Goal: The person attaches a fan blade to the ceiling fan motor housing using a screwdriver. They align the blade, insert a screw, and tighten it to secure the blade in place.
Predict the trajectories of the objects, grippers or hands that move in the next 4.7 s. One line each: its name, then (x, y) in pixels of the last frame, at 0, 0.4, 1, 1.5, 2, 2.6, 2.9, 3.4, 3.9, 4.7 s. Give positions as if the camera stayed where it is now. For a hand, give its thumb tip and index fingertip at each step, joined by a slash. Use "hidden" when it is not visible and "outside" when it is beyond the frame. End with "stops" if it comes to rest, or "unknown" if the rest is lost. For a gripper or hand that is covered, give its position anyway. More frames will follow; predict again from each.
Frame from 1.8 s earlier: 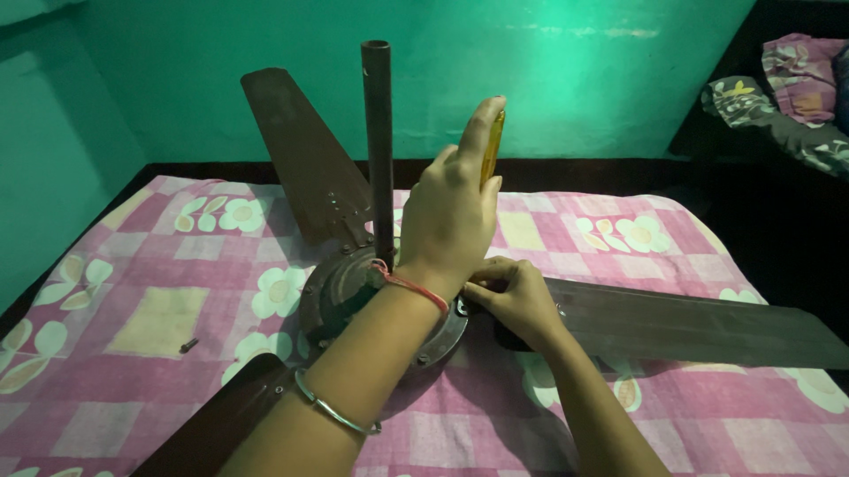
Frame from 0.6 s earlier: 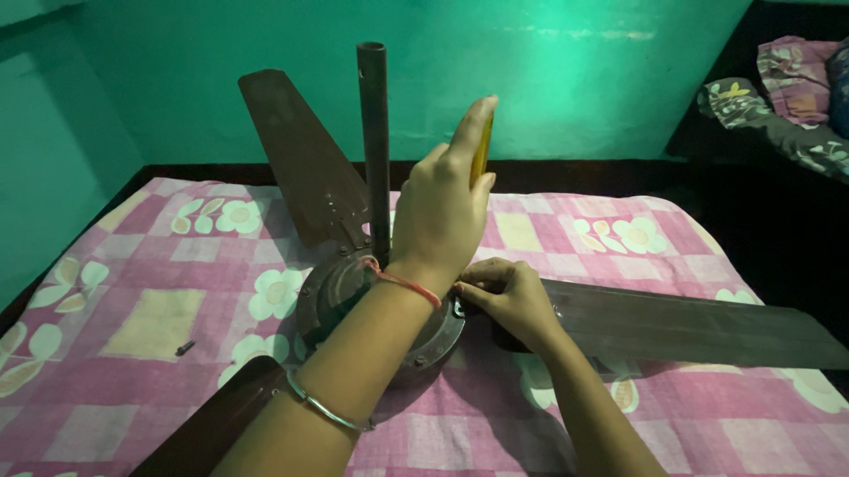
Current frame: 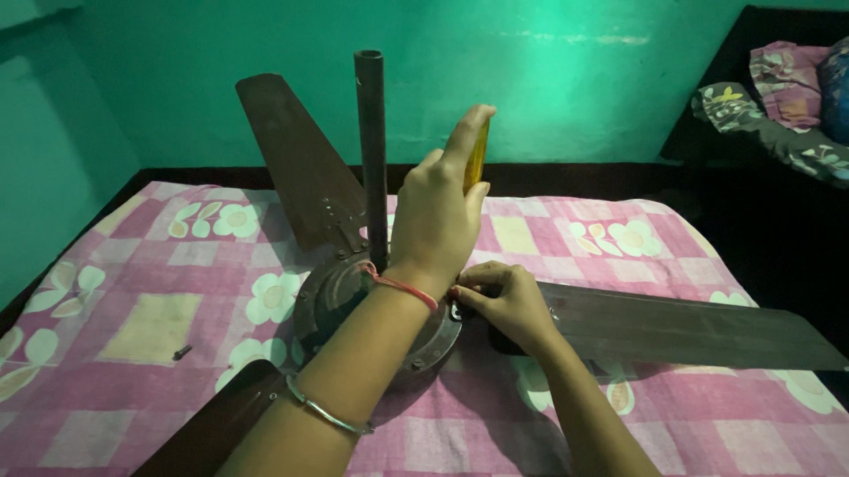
yellow-handled screwdriver: (474, 166) (485, 171) (495, 174) (497, 173) (500, 172) (490, 168) (487, 163) (483, 163) (478, 158) (471, 154)
brown metal fan blade: (666, 329) (666, 329) (652, 328) (690, 316) (687, 309) (683, 303) stops
left hand: (489, 184)/(488, 104) (492, 191)/(497, 109) (500, 193)/(513, 111) (502, 194)/(514, 110) (507, 193)/(520, 110) (515, 189)/(505, 106) (502, 177)/(499, 98) (504, 174)/(487, 111) (496, 171)/(489, 101) (485, 165)/(477, 97)
right hand: (457, 292)/(455, 281) (545, 285)/(570, 263) (629, 329)/(617, 321) (638, 314)/(631, 308) (616, 313)/(617, 310) (616, 310)/(615, 314) (616, 311)/(621, 306) stops

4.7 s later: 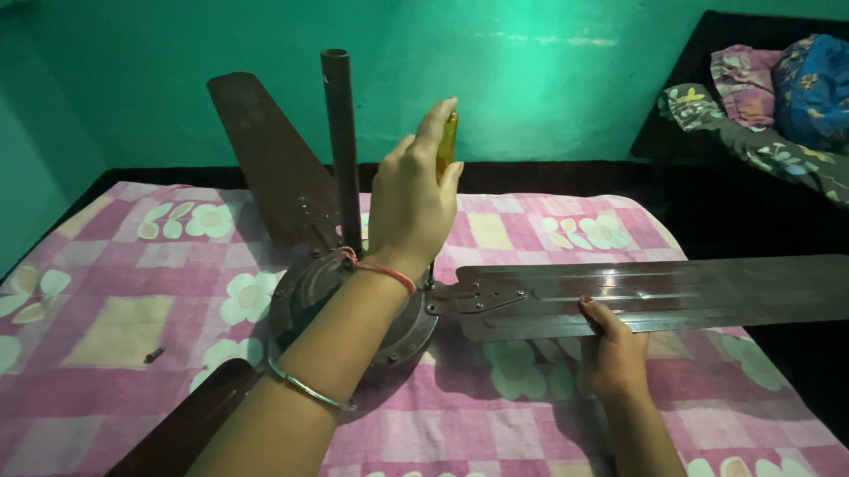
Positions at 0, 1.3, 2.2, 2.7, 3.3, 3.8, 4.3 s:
yellow-handled screwdriver: (444, 156) (449, 163) (454, 156) (458, 159) stops
left hand: (459, 167)/(450, 100) (464, 175)/(456, 112) (462, 169)/(461, 103) (467, 175)/(464, 105) (472, 181)/(466, 111) (465, 180)/(462, 104) (469, 180)/(469, 105)
right hand: (588, 303)/(596, 297) (588, 304)/(598, 293) (588, 304)/(595, 299) (577, 311)/(577, 311) (588, 300)/(595, 295) stops

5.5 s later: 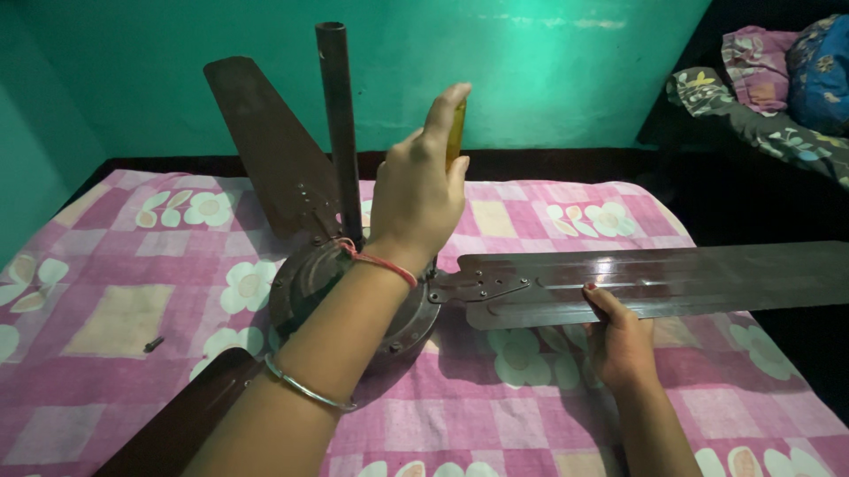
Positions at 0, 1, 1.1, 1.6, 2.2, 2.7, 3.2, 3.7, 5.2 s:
left hand: (468, 159)/(464, 83) (489, 161)/(471, 88) (477, 151)/(470, 87) (468, 147)/(470, 78) (470, 159)/(460, 89) (456, 159)/(446, 91) (474, 152)/(474, 92) (459, 155)/(454, 82) (463, 156)/(456, 91)

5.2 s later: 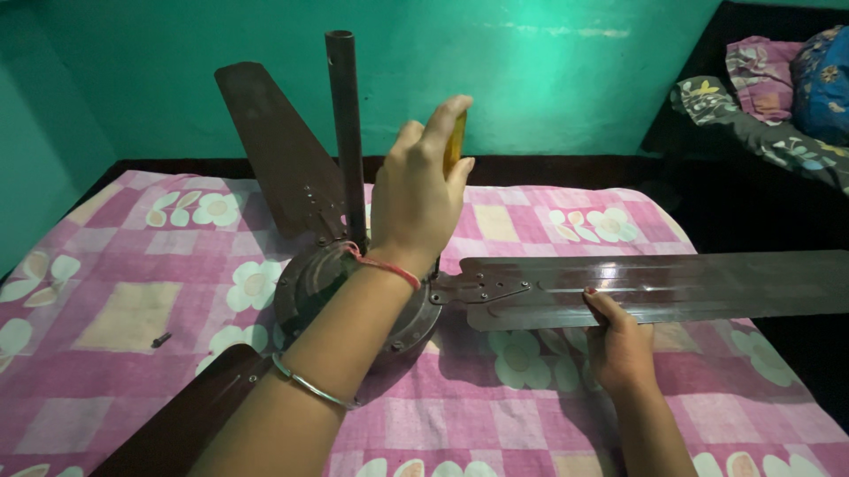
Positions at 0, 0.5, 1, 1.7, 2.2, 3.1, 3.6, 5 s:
yellow-handled screwdriver: (452, 152) (447, 150) (452, 152) (459, 150) (452, 148) (455, 148) (452, 152) (465, 420)
left hand: (467, 163)/(462, 100) (462, 159)/(461, 85) (469, 156)/(466, 94) (472, 160)/(479, 91) (467, 164)/(467, 107) (467, 168)/(464, 90) (463, 172)/(457, 91) (423, 334)/(421, 272)
right hand: (592, 294)/(600, 289) (591, 295)/(599, 290) (589, 294)/(595, 288) (591, 295)/(597, 289) (593, 297)/(597, 290) (591, 291)/(596, 298) (609, 292)/(593, 285) (524, 309)/(516, 327)

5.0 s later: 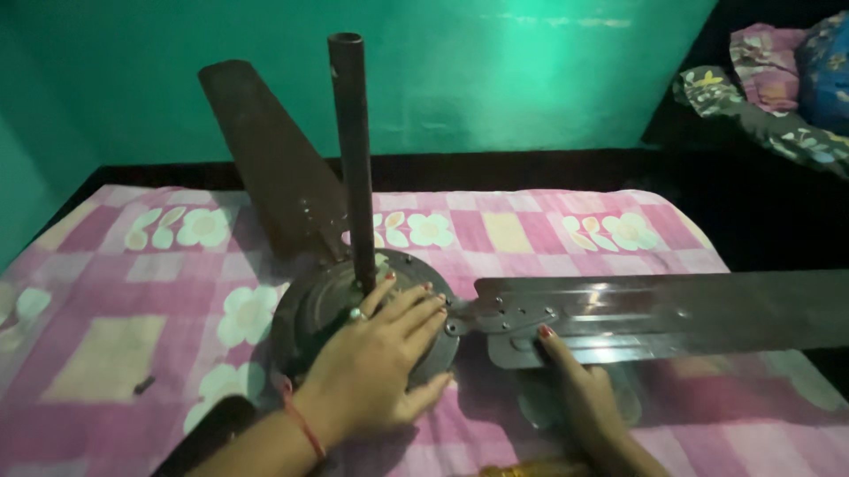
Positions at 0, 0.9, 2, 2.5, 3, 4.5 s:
brown metal fan blade: (683, 314) (648, 329) (682, 325) (637, 328) stops
left hand: (447, 383)/(440, 309) (434, 354)/(442, 331) (445, 385)/(444, 324) (289, 325)/(291, 296) (125, 408)/(97, 357) (97, 423)/(114, 380)
right hand: (550, 339)/(540, 354) (543, 342)/(529, 359) (519, 364)/(514, 364) (566, 402)/(547, 376) (260, 387)/(238, 370) (143, 358)/(127, 344)

